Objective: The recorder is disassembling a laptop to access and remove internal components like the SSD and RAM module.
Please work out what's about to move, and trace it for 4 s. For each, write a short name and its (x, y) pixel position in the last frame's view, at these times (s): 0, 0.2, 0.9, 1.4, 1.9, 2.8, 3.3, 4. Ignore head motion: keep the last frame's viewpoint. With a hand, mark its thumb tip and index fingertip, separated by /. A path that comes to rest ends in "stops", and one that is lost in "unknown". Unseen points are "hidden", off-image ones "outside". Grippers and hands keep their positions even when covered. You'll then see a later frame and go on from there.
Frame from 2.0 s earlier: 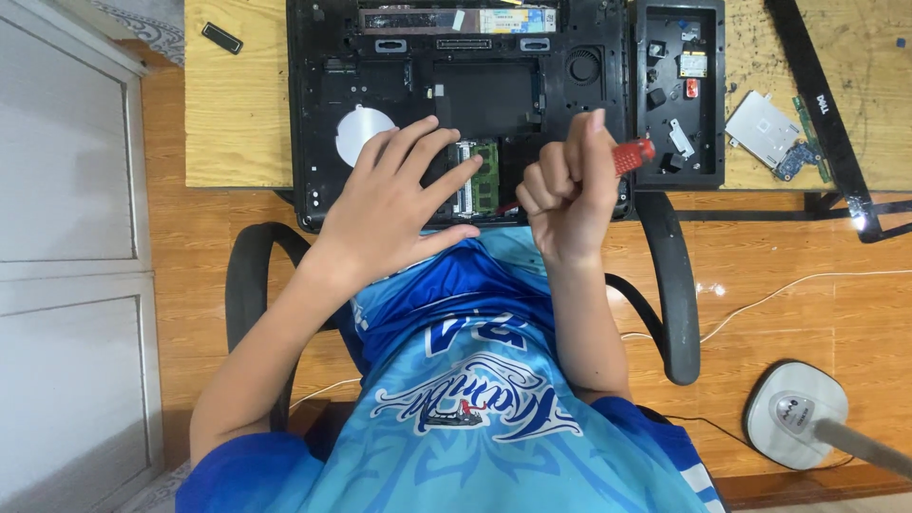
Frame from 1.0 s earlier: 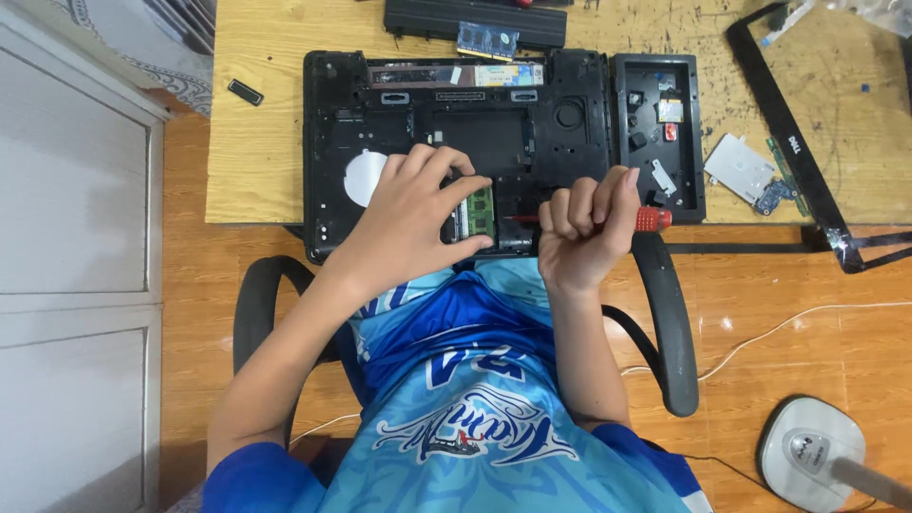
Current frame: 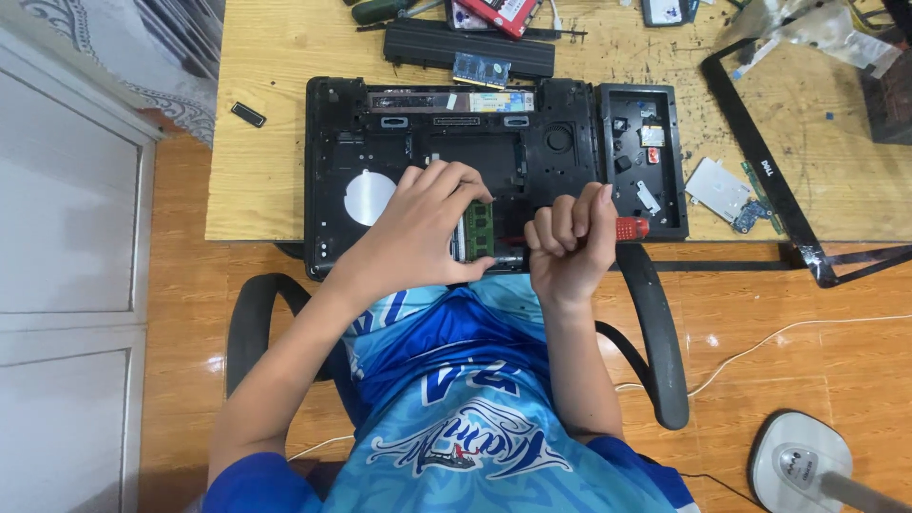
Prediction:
red-handled screwdriver: (624, 229) (626, 228) (625, 216) (571, 246) (563, 215) (531, 201) (537, 200) (571, 204)
red double-ended screwdriver shaft: (516, 242) (517, 236) (521, 209) (519, 207) (548, 147) (510, 140) (514, 142) (537, 147)
green RAM module: (479, 229) (483, 214) (426, 17) stops
left hand: (487, 269)/(483, 203) (491, 250)/(484, 183) (444, 174)/(439, 117) (444, 226)/(437, 188) (319, 147)/(296, 112) (259, 140)/(206, 119) (265, 144)/(206, 120) (283, 148)/(221, 118)
right hand: (613, 186)/(583, 230) (619, 184)/(589, 227) (620, 193)/(594, 208) (552, 240)/(556, 224) (534, 212)/(548, 187) (501, 210)/(515, 175) (507, 204)/(519, 170) (543, 195)/(556, 177)

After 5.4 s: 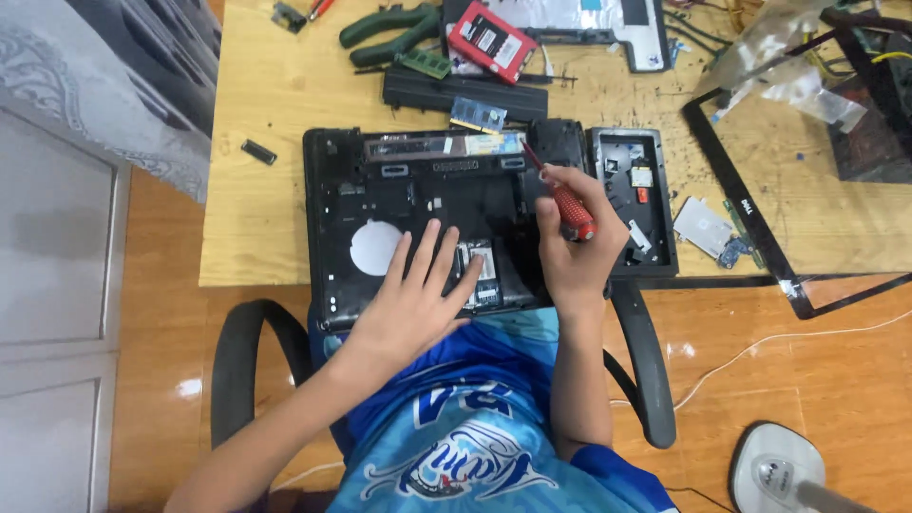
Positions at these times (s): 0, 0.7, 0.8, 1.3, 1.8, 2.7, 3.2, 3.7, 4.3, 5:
black Dell laptop: (449, 221) (457, 228) (465, 229) (395, 141) (395, 224) (436, 217) (441, 221) (444, 198) (442, 196) (454, 187)
red-handled screwdriver: (567, 204) (654, 346) (721, 342) (540, 297) (526, 297) (484, 120) (456, 79) (480, 163) (513, 275) (548, 317)
red double-ended screwdriver shaft: (532, 154) (656, 247) (778, 280) (584, 228) (516, 221) hidden hidden hidden (503, 210) (570, 295)
left hand: (468, 323)/(474, 254) (459, 315)/(483, 282) (449, 306)/(475, 270) (408, 279)/(352, 244) (448, 338)/(416, 319) (480, 319)/(487, 314) (486, 330)/(492, 323) (498, 310)/(506, 324) (460, 331)/(472, 315) (468, 307)/(477, 290)
right hand: (543, 189)/(555, 173) (650, 362)/(662, 310) (708, 356)/(724, 321) (491, 320)/(531, 295) (475, 353)/(519, 304) (465, 131)/(484, 108) (458, 107)/(455, 55) unknown

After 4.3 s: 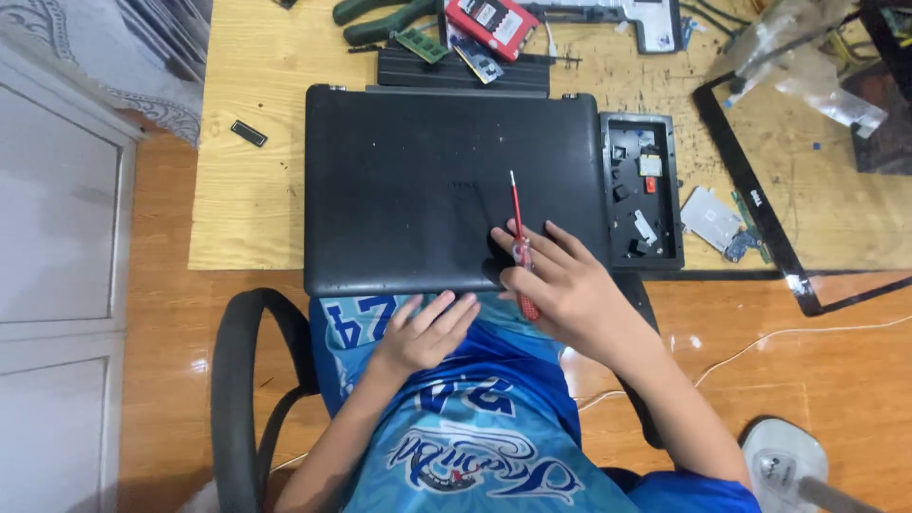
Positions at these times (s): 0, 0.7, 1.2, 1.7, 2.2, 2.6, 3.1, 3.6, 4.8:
black Dell laptop: (453, 191) (465, 182) (444, 194) (451, 171) (463, 169) (464, 178) (461, 183) (460, 172) (460, 172)
red-handled screwdriver: (524, 274) (560, 317) (643, 169) (586, 195) (545, 213) (629, 162) (595, 239) (540, 138) (489, 214)
red double-ended screwdriver shaft: (516, 207) (583, 296) (753, 97) (604, 132) (515, 153) (599, 112) (540, 202) hidden (472, 159)
left hand: (470, 329)/(482, 312) (478, 305)/(487, 287) (473, 300)/(481, 281) (470, 302)/(480, 282) (445, 289)/(464, 216) (459, 307)/(473, 233) (477, 295)/(461, 227) (482, 204)/(461, 152) (449, 190)/(449, 147)
right hand: (510, 306)/(517, 283) (521, 287)/(536, 307) (563, 137)/(596, 155) unknown

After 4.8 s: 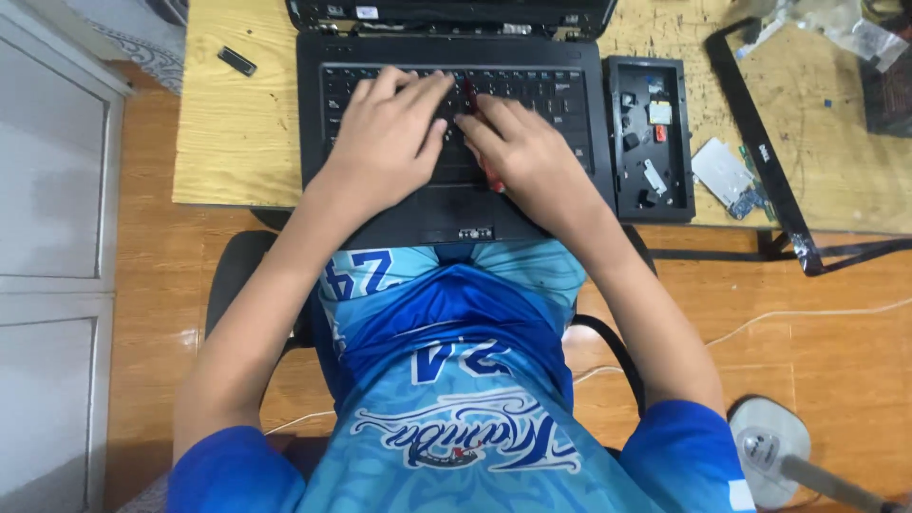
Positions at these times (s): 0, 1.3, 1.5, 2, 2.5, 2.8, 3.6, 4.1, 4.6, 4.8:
red-handled screwdriver: (484, 154) (478, 119) (477, 145) (488, 138) (477, 136) (474, 137) (483, 133) (558, 145) (575, 172) (565, 166)
red double-ended screwdriver shaft: (469, 91) (450, 84) (447, 82) (469, 46) (447, 66) (443, 69) (445, 67) (421, 81) (386, 100) (404, 118)
left hand: (443, 127)/(444, 78) (455, 157)/(444, 94) (449, 167)/(441, 101) (449, 155)/(436, 101) (208, 33)/(166, 16) (204, 42)/(196, 53) (202, 41)/(184, 41) (448, 184)/(464, 130) (412, 111)/(418, 87) (429, 125)/(429, 108)
right hand: (479, 156)/(464, 115) (465, 123)/(442, 94) (471, 140)/(446, 92) (470, 130)/(448, 87) (458, 129)/(446, 95) (455, 126)/(443, 88) (458, 129)/(460, 83) (528, 129)/(537, 143) (580, 164)/(562, 152) (568, 164)/(547, 152)

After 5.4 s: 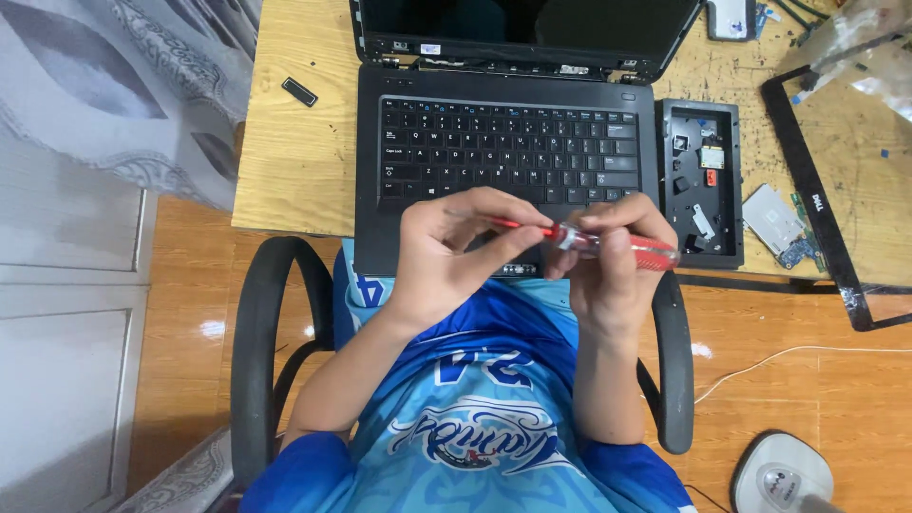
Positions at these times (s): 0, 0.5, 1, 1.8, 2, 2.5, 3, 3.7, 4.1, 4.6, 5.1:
red-handled screwdriver: (610, 247) (602, 252) (618, 183) (557, 161) (555, 151) (511, 187) (526, 191) (495, 156) (517, 199) (470, 192) (491, 183)
red double-ended screwdriver shaft: (513, 225) (524, 203) (534, 182) (510, 123) (507, 116) hidden hidden (493, 130) (501, 136) (484, 123) hidden
left hand: (529, 233)/(529, 216) (523, 263)/(513, 248) (516, 198)/(526, 170) (480, 161)/(478, 104) (477, 171)/(470, 121) (478, 182)/(472, 122) (472, 194)/(469, 121) (476, 194)/(479, 97) (478, 165)/(507, 134) (462, 179)/(475, 151) (470, 172)/(487, 148)
right hand: (624, 233)/(593, 231) (564, 228)/(559, 245) (585, 158)/(578, 177) (529, 156)/(529, 128) (528, 147)/(526, 118) (502, 168)/(490, 137) (498, 192)/(499, 127) (478, 204)/(489, 192) (497, 242)/(538, 145) (444, 233)/(467, 141) (479, 196)/(459, 168)

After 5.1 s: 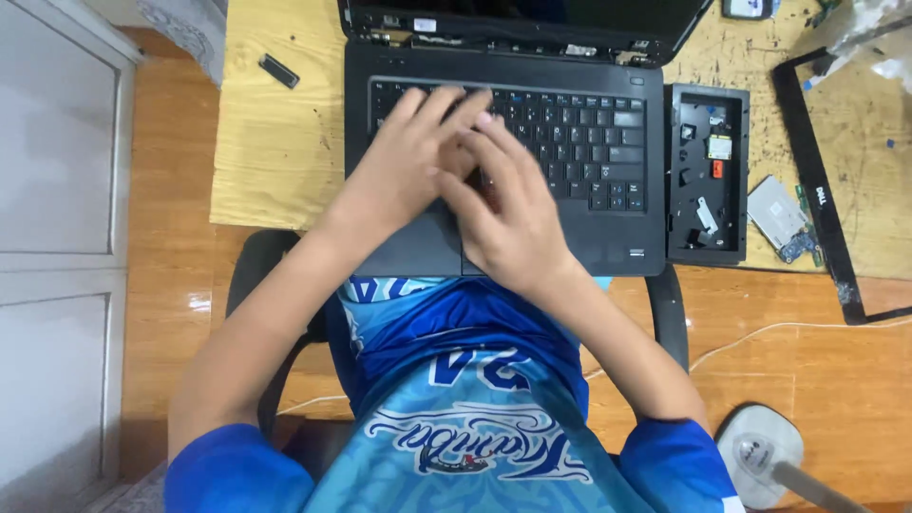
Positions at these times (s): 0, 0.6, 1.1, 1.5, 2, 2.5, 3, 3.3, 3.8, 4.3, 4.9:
red-handled screwdriver: (482, 177) (505, 145) (522, 121) (529, 133) (501, 111) (526, 145) (566, 165) (568, 174) (581, 180) (578, 184) (627, 198)
red double-ended screwdriver shaft: hidden hidden (495, 98) (496, 106) (485, 102) (503, 136) (521, 129) (524, 135) (531, 140) (546, 162) (597, 163)
left hand: (459, 159)/(477, 132) (467, 141)/(479, 98) (456, 143)/(466, 102) (466, 140)/(465, 103) (462, 135)/(467, 89) (464, 136)/(480, 108) (464, 131)/(487, 97) (465, 137)/(495, 104) (475, 149)/(502, 116) (502, 161)/(531, 134) (554, 155)/(585, 133)
right hand: (469, 190)/(446, 161) (507, 123)/(521, 33) (516, 140)/(525, 121) (557, 151)/(561, 121) (504, 122)/(516, 101) (511, 156)/(519, 139) (540, 164)/(553, 139) (543, 169)/(557, 143) (550, 181)/(561, 154) (548, 189)/(555, 169) (609, 192)/(631, 180)

